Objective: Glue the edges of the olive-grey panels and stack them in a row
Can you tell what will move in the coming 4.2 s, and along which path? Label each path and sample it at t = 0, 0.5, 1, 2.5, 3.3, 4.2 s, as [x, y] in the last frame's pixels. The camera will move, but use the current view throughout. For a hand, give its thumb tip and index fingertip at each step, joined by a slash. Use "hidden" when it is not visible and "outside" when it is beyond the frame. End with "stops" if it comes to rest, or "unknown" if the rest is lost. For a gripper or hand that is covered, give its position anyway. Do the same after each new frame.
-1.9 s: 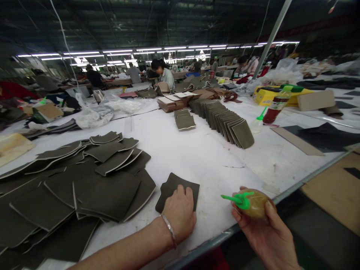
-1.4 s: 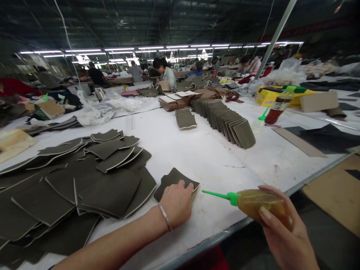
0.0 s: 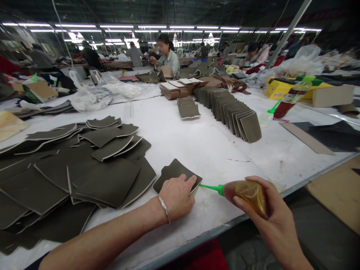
amber glue bottle with green nozzle: [245, 196] [244, 202] [243, 204] [245, 197] [240, 210] [241, 218]
right hand: [236, 196]/[246, 181] [237, 202]/[244, 187] [236, 206]/[243, 191] [238, 199]/[249, 185] [234, 210]/[240, 195] [240, 215]/[237, 201]

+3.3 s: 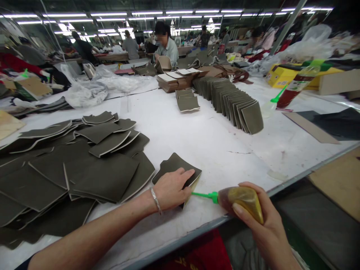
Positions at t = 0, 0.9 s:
amber glue bottle with green nozzle: [240, 202] [241, 209]
right hand: [233, 202]/[240, 186] [239, 206]/[237, 193]

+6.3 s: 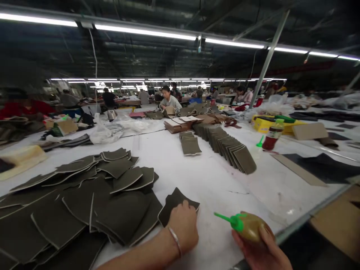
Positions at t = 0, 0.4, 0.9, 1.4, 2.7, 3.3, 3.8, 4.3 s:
amber glue bottle with green nozzle: [251, 228] [246, 225] [232, 216] [235, 220] [233, 237] [236, 231] [234, 232] [237, 221]
left hand: [192, 227]/[192, 217] [189, 217]/[196, 210] [192, 218]/[198, 210] [192, 220]/[198, 209] stops
right hand: [261, 225]/[252, 217] [242, 225]/[248, 209] [224, 217]/[231, 201] [227, 217]/[235, 205] [227, 234]/[231, 220] [230, 231]/[236, 217] [230, 227]/[234, 213] [233, 220]/[239, 209]

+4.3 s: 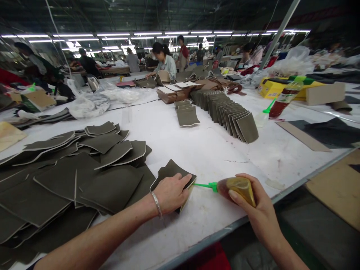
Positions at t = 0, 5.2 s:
olive-grey panel: [173, 180] [198, 122]

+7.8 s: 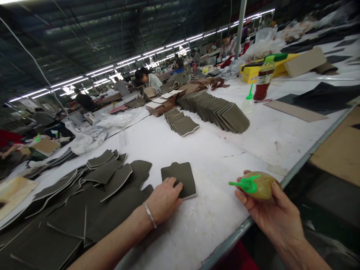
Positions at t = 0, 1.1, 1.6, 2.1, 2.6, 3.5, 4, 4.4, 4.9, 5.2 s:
amber glue bottle with green nozzle: [260, 187] [269, 192] [249, 188] [263, 188] [229, 182] [225, 180] [226, 179] [226, 188] [225, 193] [226, 188]
left hand: [180, 200]/[183, 189] [270, 224]/[280, 215] unknown
right hand: [272, 182]/[256, 174] [286, 191]/[251, 177] [263, 195]/[236, 179] [265, 189]/[255, 176] [219, 185]/[228, 165] [216, 182]/[224, 165] [219, 182]/[227, 168] [219, 190]/[225, 175] [220, 195]/[225, 179] [220, 190]/[226, 175]

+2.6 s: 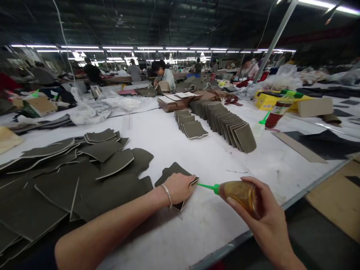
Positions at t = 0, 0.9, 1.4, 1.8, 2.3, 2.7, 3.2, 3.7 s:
amber glue bottle with green nozzle: [239, 196] [232, 193] [233, 192] [230, 201] [229, 205] [230, 201] [234, 196] [232, 202]
right hand: [229, 197]/[241, 180] [224, 193]/[233, 179] [227, 193]/[235, 182] [224, 201]/[230, 188] [224, 206]/[230, 192] [225, 201]/[232, 189] [229, 198]/[236, 186] [227, 199]/[233, 188]

